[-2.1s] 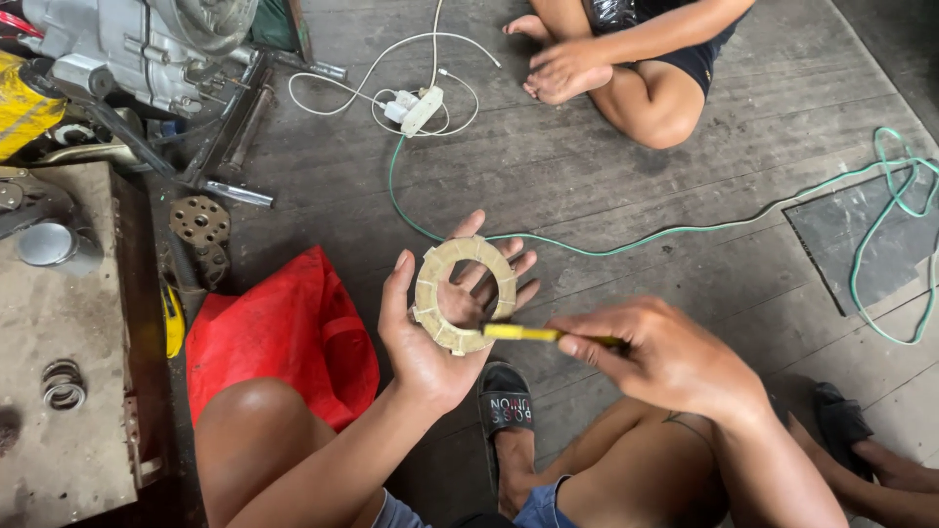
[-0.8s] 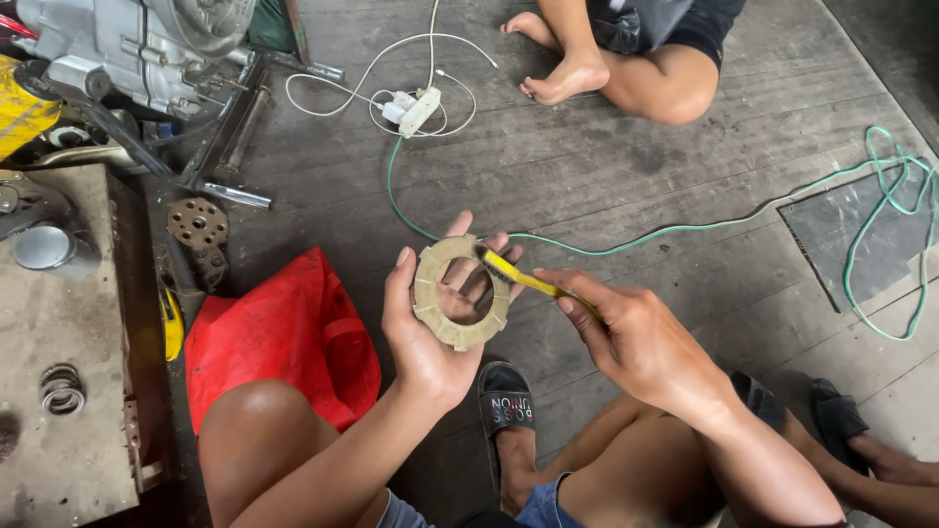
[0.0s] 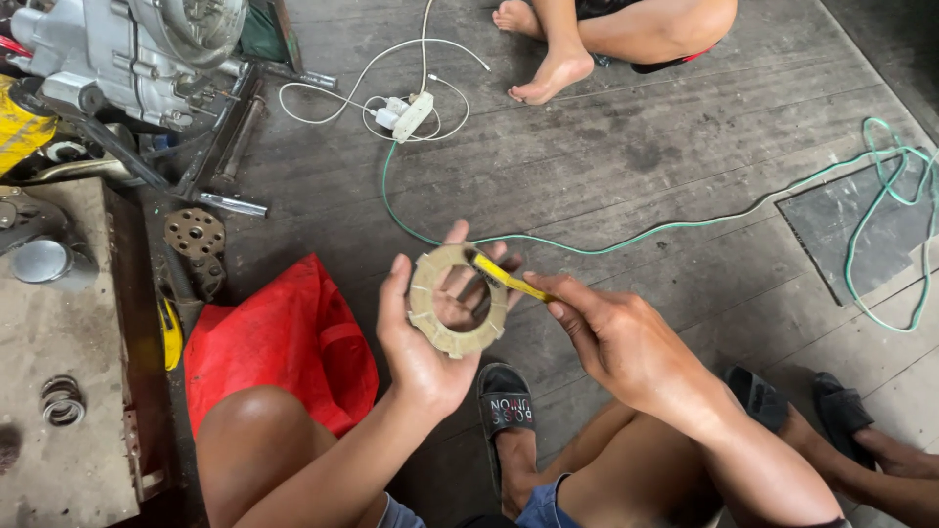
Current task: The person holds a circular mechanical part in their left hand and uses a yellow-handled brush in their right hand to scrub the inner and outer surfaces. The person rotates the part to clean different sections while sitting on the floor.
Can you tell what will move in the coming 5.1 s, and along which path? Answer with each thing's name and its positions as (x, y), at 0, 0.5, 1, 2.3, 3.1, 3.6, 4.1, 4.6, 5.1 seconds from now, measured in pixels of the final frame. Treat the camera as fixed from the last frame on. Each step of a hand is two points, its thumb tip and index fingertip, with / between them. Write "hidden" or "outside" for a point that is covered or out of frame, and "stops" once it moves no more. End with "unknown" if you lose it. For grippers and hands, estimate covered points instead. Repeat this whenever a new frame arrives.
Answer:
tan clutch friction plate ring: (458, 299) (463, 303) (465, 302) (455, 292) (429, 272) (425, 265) (425, 265) (423, 269) (433, 320)
yellow-handled brush: (521, 286) (516, 280) (510, 281) (513, 277) (505, 291) (495, 319) (495, 319) (494, 327) (511, 365)
left hand: (401, 258)/(463, 228) (410, 262)/(470, 230) (416, 263)/(470, 227) (402, 262)/(450, 217) (368, 249)/(419, 194) (362, 242)/(415, 190) (368, 237)/(418, 191) (363, 242)/(413, 191) (356, 289)/(431, 239)
right hand: (552, 312)/(524, 277) (542, 308)/(516, 268) (540, 309)/(511, 271) (540, 306)/(517, 275) (542, 324)/(517, 288) (533, 352)/(507, 317) (529, 348)/(502, 312) (529, 354)/(496, 321) (552, 384)/(510, 359)

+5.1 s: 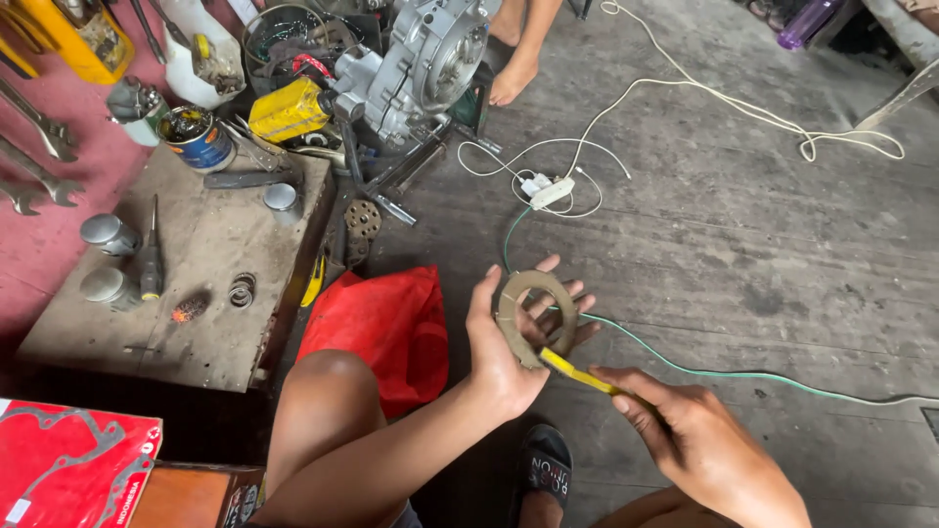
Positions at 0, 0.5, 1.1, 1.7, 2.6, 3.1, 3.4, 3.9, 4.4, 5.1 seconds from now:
tan clutch friction plate ring: (537, 318) (566, 334) (490, 375) (578, 345) (576, 359) (543, 354) (525, 342) (522, 328) (536, 328) (560, 369)
yellow-handled brush: (587, 378) (630, 378) (588, 398) (633, 399) (610, 411) (584, 410) (566, 389) (574, 368) (582, 365) (604, 333)
left hand: (495, 269)/(558, 260) (531, 277)/(592, 267) (430, 337)/(494, 282) (546, 292)/(615, 268) (531, 312)/(604, 295) (491, 311)/(567, 289) (468, 304)/(547, 279) (463, 296)/(542, 266) (482, 290)/(559, 270) (529, 304)/(604, 311)
right hand: (617, 407)/(587, 374) (670, 410)/(640, 371) (612, 404)/(575, 382) (648, 402)/(638, 390) (624, 414)/(616, 408) (598, 413)/(592, 408) (581, 390)/(582, 390) (585, 374)/(579, 363) (592, 370)/(588, 364) (615, 342)/(612, 331)

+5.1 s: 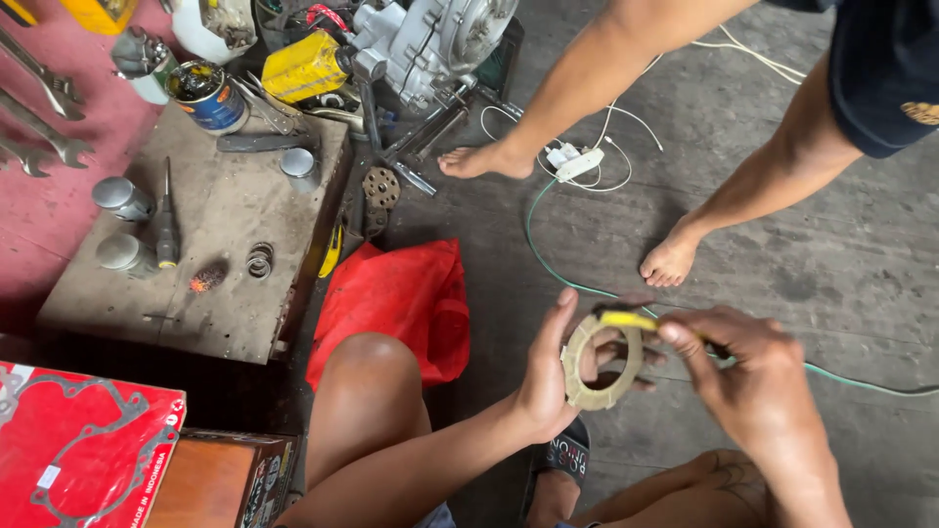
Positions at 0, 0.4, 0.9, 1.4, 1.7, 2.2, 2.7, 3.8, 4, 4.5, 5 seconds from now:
tan clutch friction plate ring: (602, 361) (593, 388) (591, 387) (586, 389) (588, 390) (589, 389) (590, 386) (590, 370) stops
yellow-handled brush: (651, 324) (621, 367) (619, 368) (624, 368) (624, 366) (619, 368) (634, 359) (641, 356) (644, 353) (637, 346) (640, 341)
left hand: (571, 291)/(651, 301) (589, 298)/(655, 342) (601, 304)/(649, 347) (595, 301)/(651, 353) (589, 301)/(646, 366) (587, 298)/(652, 347) (589, 303)/(651, 344) (578, 298)/(646, 320) (578, 298)/(646, 316) (568, 291)/(644, 310) (562, 291)/(648, 321)
right hand: (664, 335)/(661, 323) (638, 375)/(632, 360) (639, 377)/(631, 361) (645, 377)/(630, 352) (643, 375)/(635, 355) (642, 377)/(630, 356) (648, 371)/(635, 348) (644, 370)/(640, 355) (653, 359)/(649, 347) (647, 350)/(645, 341) (655, 348)/(651, 341)

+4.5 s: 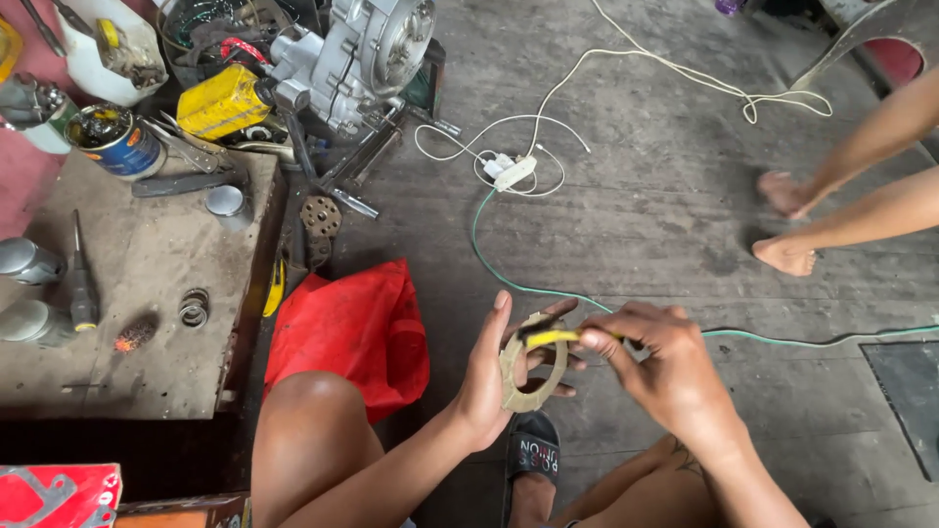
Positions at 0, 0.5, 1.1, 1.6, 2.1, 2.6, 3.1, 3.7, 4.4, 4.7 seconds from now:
tan clutch friction plate ring: (533, 365) (533, 370) (547, 373) (559, 379) (563, 382) (565, 382) (566, 382) (562, 374) (554, 373) (551, 371)
yellow-handled brush: (574, 337) (576, 332) (566, 359) (584, 362) (594, 358) (590, 368) (604, 357) (597, 361) (609, 334) (597, 342)
left hand: (503, 294)/(577, 302) (497, 295)/(581, 312) (515, 298)/(595, 316) (529, 303)/(610, 323) (534, 304)/(611, 325) (536, 305)/(617, 329) (537, 305)/(616, 326) (529, 300)/(610, 322) (519, 298)/(602, 324) (518, 296)/(600, 314)
right hand: (583, 340)/(580, 331) (589, 336)/(586, 331) (575, 368)/(574, 357) (593, 366)/(589, 357) (600, 360)/(591, 351) (596, 373)/(591, 366) (606, 363)/(603, 353) (604, 360)/(599, 358) (615, 334)/(613, 337) (598, 346)/(599, 344)

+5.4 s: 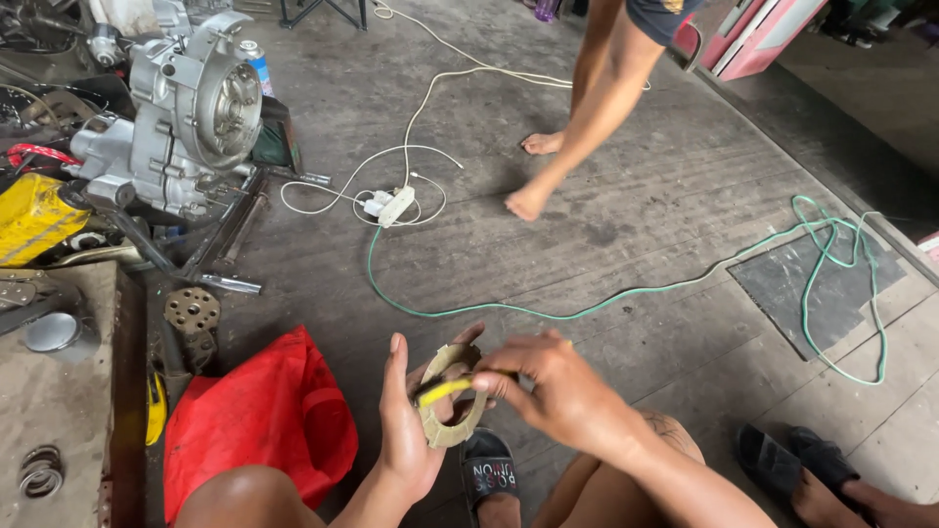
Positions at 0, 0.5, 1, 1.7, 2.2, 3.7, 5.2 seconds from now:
tan clutch friction plate ring: (452, 396) (453, 397) (455, 399) (452, 395) (456, 399) (453, 398) (429, 397)
yellow-handled brush: (468, 384) (473, 374) (482, 358) (468, 393) (472, 391) (484, 370) (445, 396)
left hand: (395, 337)/(482, 328) (396, 339)/(482, 324) (397, 339)/(483, 328) (394, 337)/(482, 329) (399, 339)/(485, 331) (390, 337)/(480, 328) (365, 346)/(452, 329)
right hand: (472, 385)/(469, 379) (473, 374)/(473, 378) (484, 355)/(486, 367) (472, 391)/(465, 387) (480, 392)/(465, 383) (496, 374)/(490, 375) (449, 402)/(465, 416)

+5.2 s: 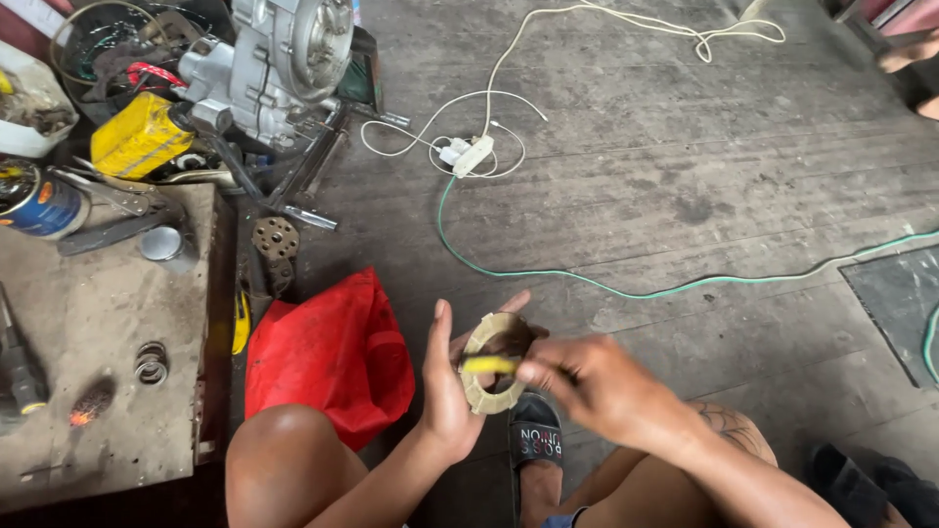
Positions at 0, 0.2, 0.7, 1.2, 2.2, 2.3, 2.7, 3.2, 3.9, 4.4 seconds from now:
tan clutch friction plate ring: (496, 364) (496, 367) (489, 366) (481, 363) (494, 360) (492, 361) (479, 358) (471, 357) stops
yellow-handled brush: (514, 367) (523, 337) (518, 346) (505, 362) (498, 377) (517, 341) (492, 363) (496, 342) (502, 344) (490, 362)
left hand: (438, 304)/(527, 297) (436, 305)/(524, 296) (427, 305)/(518, 297) (421, 304)/(506, 295) (432, 299)/(522, 292) (430, 302)/(521, 292) (417, 298)/(511, 287) (403, 302)/(497, 284) (409, 299)/(500, 283) (413, 298)/(503, 283)
right hand: (517, 374)/(531, 390) (532, 341)/(553, 362) (530, 348)/(547, 370) (518, 368)/(521, 381) (509, 383)/(538, 409) (524, 350)/(527, 377) (502, 370)/(511, 397) (507, 356)/(528, 384) (516, 357)/(509, 377) (505, 374)/(525, 399)

